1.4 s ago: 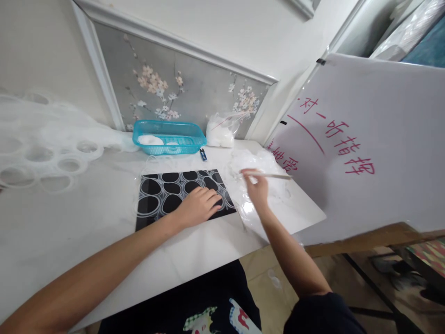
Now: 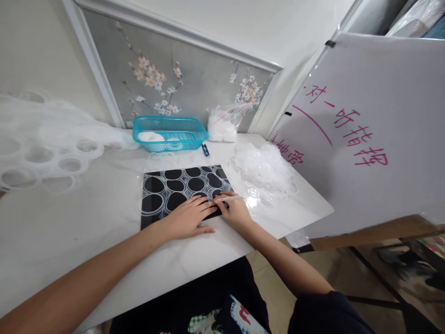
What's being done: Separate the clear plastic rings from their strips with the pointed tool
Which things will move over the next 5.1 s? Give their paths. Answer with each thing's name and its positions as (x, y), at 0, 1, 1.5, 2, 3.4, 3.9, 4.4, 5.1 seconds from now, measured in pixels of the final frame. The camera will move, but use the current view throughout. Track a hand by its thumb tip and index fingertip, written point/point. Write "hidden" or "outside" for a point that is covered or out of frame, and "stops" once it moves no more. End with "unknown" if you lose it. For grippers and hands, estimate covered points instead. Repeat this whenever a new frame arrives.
white-handled pointed tool: (229, 198) (213, 190) (215, 187) stops
left hand: (216, 232)/(218, 209) (211, 225)/(208, 212) (209, 226)/(205, 214) stops
right hand: (217, 200)/(212, 202) (197, 202)/(194, 204) (201, 202)/(202, 204) stops

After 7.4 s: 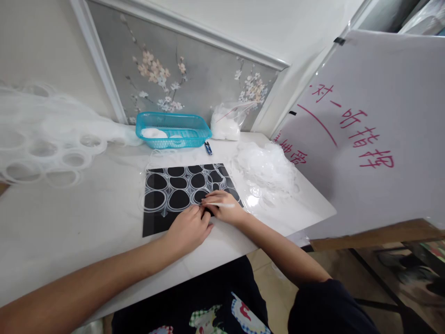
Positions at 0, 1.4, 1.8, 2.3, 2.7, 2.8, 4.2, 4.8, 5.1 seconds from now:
white-handled pointed tool: (218, 204) (209, 195) (210, 191) (196, 176) (188, 191) (188, 192) (257, 155) (310, 154) (276, 149)
translucent plastic ring sheet: (188, 187) (193, 187) (193, 188) (193, 188) (193, 188) (193, 188) (194, 189) (274, 114) (281, 139)
small bunch of clear plastic rings: hidden hidden hidden hidden hidden hidden (239, 158) (280, 148) (255, 148)
left hand: (212, 222)/(206, 216) (190, 230)/(187, 216) (181, 219)/(178, 209) (155, 224)/(155, 213) (165, 235)/(167, 214) (165, 235)/(167, 214) (188, 173)/(186, 172) (287, 74)/(282, 80) (250, 135)/(262, 131)
right hand: (204, 207)/(200, 210) (188, 210)/(186, 211) (195, 199)/(194, 200) (176, 185)/(175, 187) (167, 207)/(165, 209) (166, 207)/(164, 209) (240, 151)/(239, 154) (289, 144)/(288, 143) (264, 144)/(260, 146)

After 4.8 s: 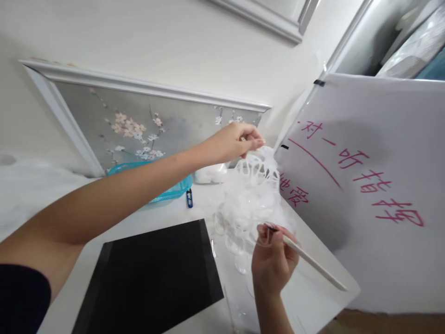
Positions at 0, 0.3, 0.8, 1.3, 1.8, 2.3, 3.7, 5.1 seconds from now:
white-handled pointed tool: (306, 257) (261, 235) (140, 258) (122, 247) (149, 224) (144, 204) (177, 198) (229, 189)
translucent plastic ring sheet: (254, 186) (266, 218) hidden hidden hidden hidden hidden hidden
small bunch of clear plastic rings: (264, 236) (234, 231) (92, 274) (40, 220) (56, 220) (79, 230) (97, 181) (120, 198)
left hand: (261, 147)/(257, 150) (223, 218)/(240, 208) (128, 282)/(161, 248) (63, 217)/(73, 217) (75, 214)/(75, 214) (88, 234)/(80, 249) (110, 181)/(114, 186) (118, 198)/(121, 199)
right hand: (275, 230)/(276, 227) (244, 227)/(241, 224) outside (66, 282)/(49, 273) (99, 248)/(96, 238) (128, 213)/(123, 215) (147, 202)/(151, 206) (188, 185)/(187, 184)

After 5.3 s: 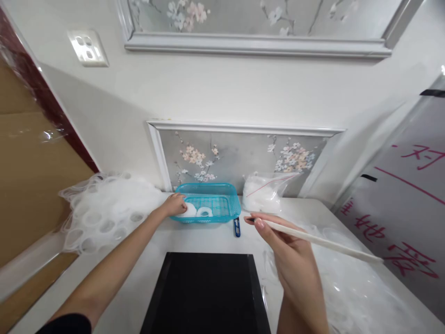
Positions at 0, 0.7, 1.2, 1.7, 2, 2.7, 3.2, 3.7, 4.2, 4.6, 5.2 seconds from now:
white-handled pointed tool: (313, 239) (345, 249) (324, 249) (255, 289) (251, 285) (288, 301) (235, 320) outside outside outside outside
small bunch of clear plastic rings: (186, 209) (185, 213) (179, 215) stops
translucent plastic ring sheet: hidden hidden (105, 207) (99, 214) (84, 219) (84, 214) (3, 222) outside (101, 328) (123, 330) (128, 304)
left hand: (190, 206)/(190, 201) (189, 212)/(189, 207) (140, 231)/(145, 216) (99, 211)/(102, 216) outside/(29, 138) (69, 174)/(73, 184) (21, 104)/(30, 111) (87, 231)/(93, 235) (80, 257)/(83, 255) (112, 257)/(107, 260) (105, 249)/(95, 262)
right hand: (256, 221)/(252, 217) (278, 225)/(274, 218) (264, 225)/(266, 219) (192, 268)/(192, 267) (189, 261)/(200, 279) (213, 263)/(216, 275) (202, 260)/(200, 260) (188, 309)/(225, 323) (212, 290)/(241, 306) (179, 277)/(206, 277) (186, 267)/(194, 273)

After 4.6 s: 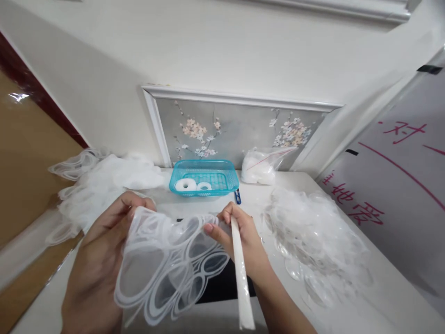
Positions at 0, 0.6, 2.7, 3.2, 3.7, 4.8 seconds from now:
white-handled pointed tool: (240, 269) (247, 263) (249, 234) (251, 224) (285, 275) (242, 235)
translucent plastic ring sheet: (174, 260) (169, 245) (160, 249) (161, 245) (165, 261) (209, 268)
left hand: (150, 210)/(142, 214) (139, 206)/(131, 217) unknown
right hand: (205, 227)/(226, 226) (207, 221)/(213, 225) (203, 226)/(207, 240) (205, 232)/(200, 227) (233, 249)/(243, 250) (246, 227)/(251, 225)

